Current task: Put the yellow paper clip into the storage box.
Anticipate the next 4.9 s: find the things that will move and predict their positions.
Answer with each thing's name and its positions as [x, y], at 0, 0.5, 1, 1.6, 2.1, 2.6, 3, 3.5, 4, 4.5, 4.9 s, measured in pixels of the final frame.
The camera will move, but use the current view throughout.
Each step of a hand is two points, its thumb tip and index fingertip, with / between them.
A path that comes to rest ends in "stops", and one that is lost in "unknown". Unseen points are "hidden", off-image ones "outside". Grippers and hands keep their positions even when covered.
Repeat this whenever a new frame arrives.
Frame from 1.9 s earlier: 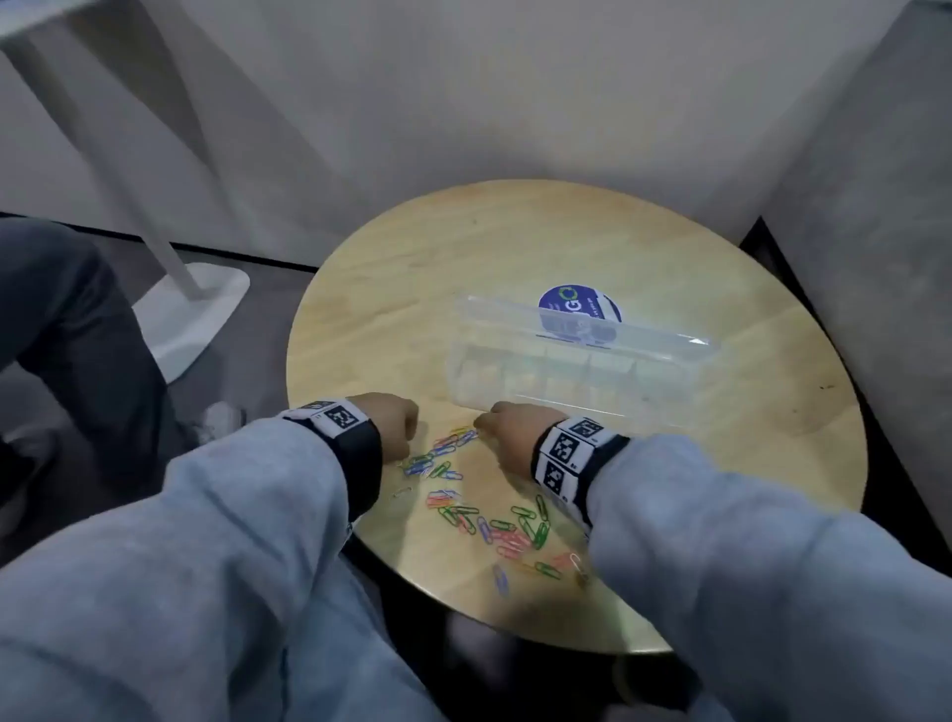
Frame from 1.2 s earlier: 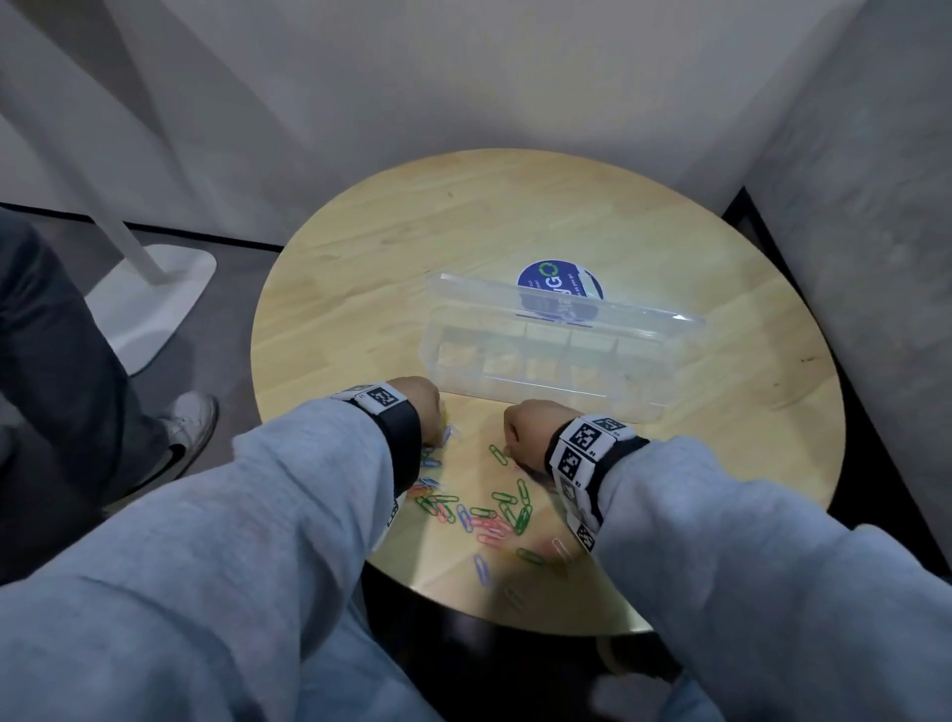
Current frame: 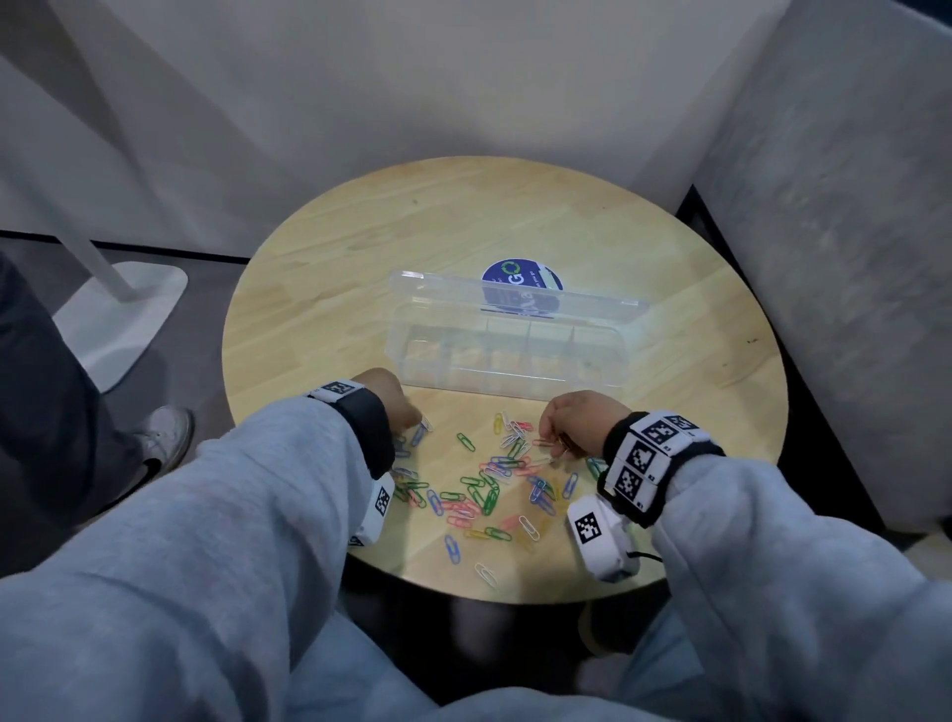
bunch of yellow paper clips: hidden [325, 343] hidden hidden hidden hidden hidden hidden hidden [439, 409] [437, 430]
left hand: [411, 414]/[395, 425] [305, 340]/[339, 336] [322, 435]/[332, 422] [367, 462]/[359, 464] [359, 433]/[378, 442] [379, 481]/[397, 469] [391, 479]/[395, 475] [391, 481]/[390, 470] [421, 438]/[423, 436] [447, 392]/[443, 390] [448, 410]/[450, 412]
right hand: [560, 424]/[544, 433] [520, 418]/[499, 415] [514, 429]/[502, 419] [488, 433]/[489, 433] [493, 441]/[478, 449] [472, 533]/[476, 517] [506, 505]/[496, 510] [534, 466]/[534, 466] [534, 439]/[529, 441] [525, 411]/[519, 406] [557, 452]/[564, 454]

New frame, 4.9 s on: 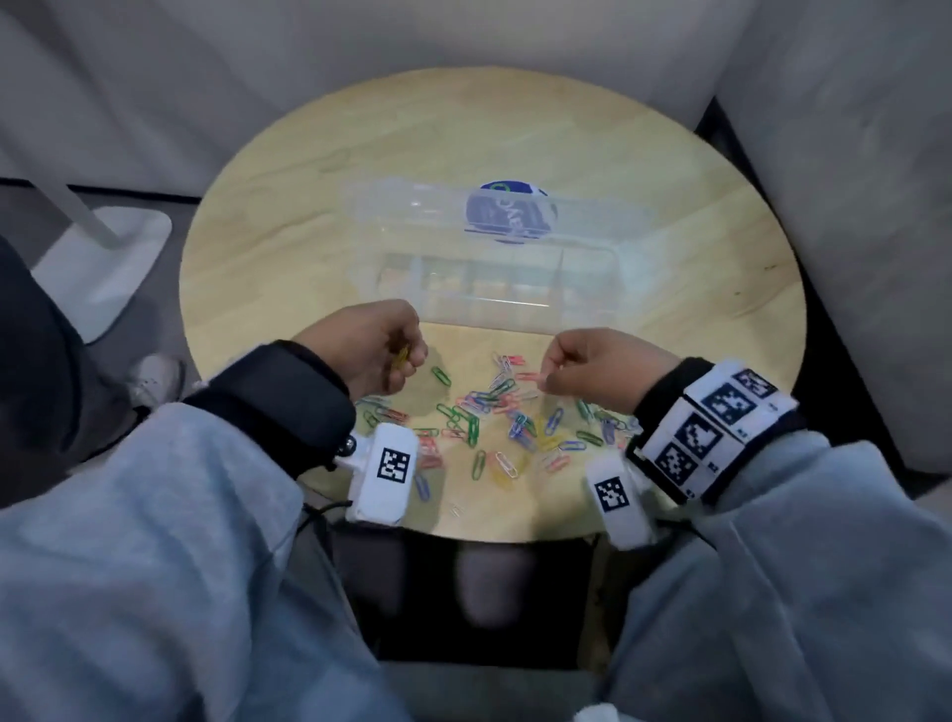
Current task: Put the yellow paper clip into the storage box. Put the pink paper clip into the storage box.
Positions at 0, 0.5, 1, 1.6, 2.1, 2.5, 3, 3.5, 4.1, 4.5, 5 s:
bunch of yellow paper clips: [400, 357] hidden hidden hidden hidden hidden [572, 291] stops
bunch of yellow paper clips: hidden hidden hidden hidden [593, 325] [624, 277] hidden hidden hidden hidden hidden
left hand: [412, 334]/[409, 334] [497, 478]/[510, 472] [486, 443]/[488, 445] [531, 399]/[511, 407] [517, 450]/[512, 447] [513, 438]/[514, 438] [580, 292]/[569, 292] [592, 264]/[615, 250] [581, 355]/[584, 338] [579, 361]/[570, 354] [557, 357]/[565, 343]
right hand: [535, 381]/[541, 382] [559, 427]/[529, 411] [546, 444]/[535, 422] [552, 405]/[558, 402] [596, 337]/[584, 334] [619, 278]/[619, 286] [610, 271]/[596, 250] [672, 335]/[649, 336] [614, 375]/[594, 355] [615, 368]/[607, 363] [642, 359]/[621, 354]

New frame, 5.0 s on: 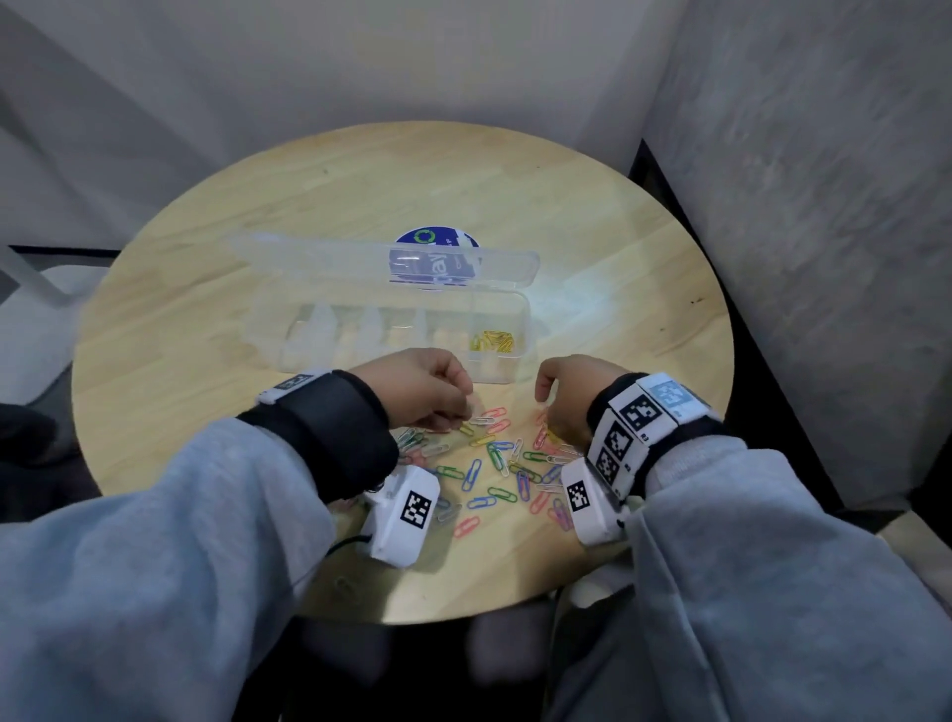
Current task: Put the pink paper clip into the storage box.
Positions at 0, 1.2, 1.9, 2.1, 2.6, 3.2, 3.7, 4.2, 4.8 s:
left hand: [463, 409]/[466, 395] [501, 422]/[492, 422] [405, 391]/[387, 390] [378, 387]/[381, 378] [418, 422]/[410, 439] [417, 455]/[410, 448] [412, 465]/[413, 468] [414, 428]/[407, 416] [426, 480]/[431, 475]
right hand: [558, 406]/[540, 401] [544, 428]/[554, 431] [577, 398]/[556, 402] [539, 429]/[541, 435] [566, 458]/[553, 444] [545, 444]/[538, 440] [545, 414]/[530, 425] [537, 439]/[513, 429] [522, 416]/[528, 421]

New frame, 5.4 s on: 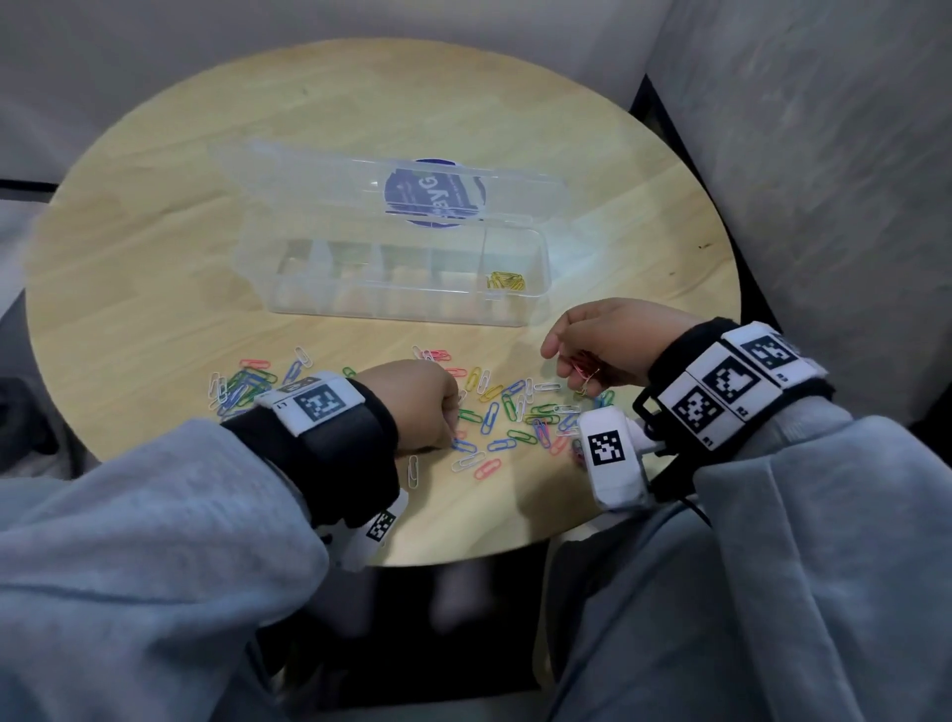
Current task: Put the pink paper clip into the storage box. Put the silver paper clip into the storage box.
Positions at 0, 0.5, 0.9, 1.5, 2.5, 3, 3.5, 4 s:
bunch of pink paper clips: hidden [387, 300] [408, 270] [459, 280] stops
bunch of pink paper clips: [588, 366] [507, 264] [447, 269] hidden hidden hidden hidden hidden
left hand: [450, 431]/[452, 429] [408, 276]/[407, 279] [419, 248]/[417, 247] [475, 250]/[477, 229] [462, 399]/[447, 381] [444, 409]/[437, 401] [451, 346]/[455, 333] [448, 392]/[453, 390]
right hand: [570, 350]/[549, 358] [513, 264]/[502, 250] [510, 239]/[490, 222] [552, 334]/[534, 331] [548, 390]/[548, 394] [530, 379]/[519, 375] [527, 374]/[521, 368] [519, 392]/[518, 400]

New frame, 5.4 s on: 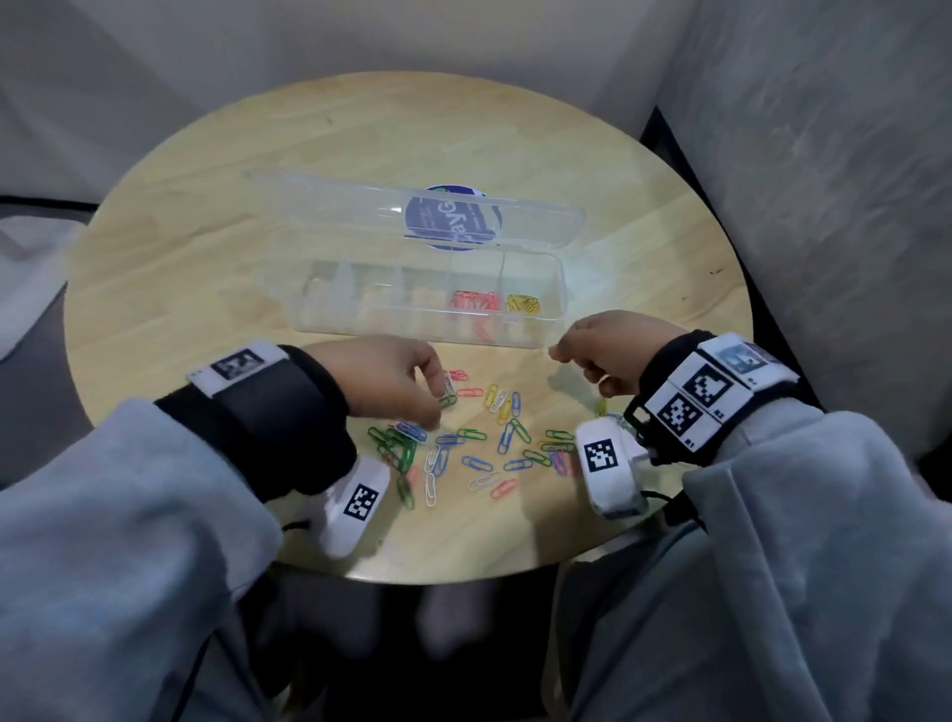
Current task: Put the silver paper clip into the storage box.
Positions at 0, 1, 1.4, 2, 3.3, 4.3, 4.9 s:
left hand: [441, 427]/[443, 399] [442, 445]/[451, 426] [442, 439]/[437, 424] [448, 426]/[435, 424] [422, 448]/[419, 441] [485, 409]/[481, 395] [495, 471]/[499, 459]
right hand: [550, 356]/[567, 362] [602, 427]/[611, 417] [617, 420]/[614, 405] [598, 424]/[609, 419] [600, 416]/[609, 413] [613, 368]/[585, 371] [602, 440]/[590, 433]

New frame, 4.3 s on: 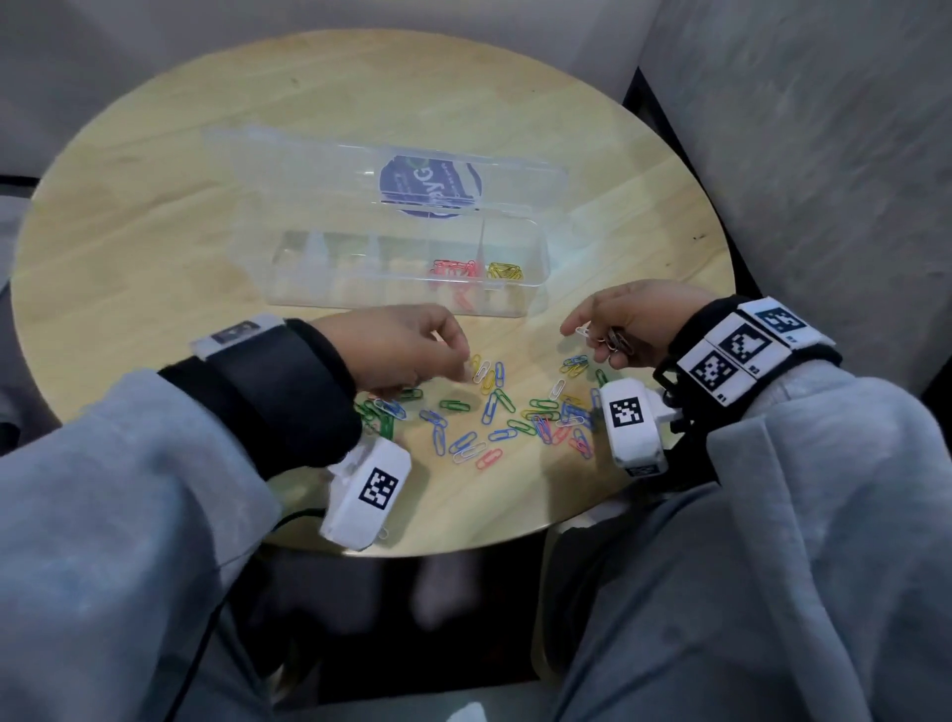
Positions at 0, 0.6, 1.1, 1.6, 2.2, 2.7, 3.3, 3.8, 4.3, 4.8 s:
bunch of silver paper clips: hidden hidden hidden [446, 357] [446, 333] [434, 329] hidden hidden hidden [478, 354]
bunch of silver paper clips: [614, 341] hidden hidden hidden [606, 353] [633, 344] hidden hidden [642, 363] [642, 382]
left hand: [470, 377]/[465, 362] [482, 440]/[485, 428] [463, 435]/[467, 437] [465, 346]/[462, 336] [467, 288]/[479, 305] [470, 292]/[477, 309] [485, 371]/[488, 363] [485, 376]/[478, 365] [486, 366]/[476, 357] [492, 346]/[516, 353]
right hand: [598, 333]/[571, 336] [588, 406]/[576, 399] [563, 427]/[562, 419] [581, 418]/[582, 402] [565, 346]/[582, 340] [606, 332]/[591, 342] [611, 430]/[660, 420] [611, 417]/[633, 410] [611, 359]/[616, 354] [604, 364]/[613, 373]

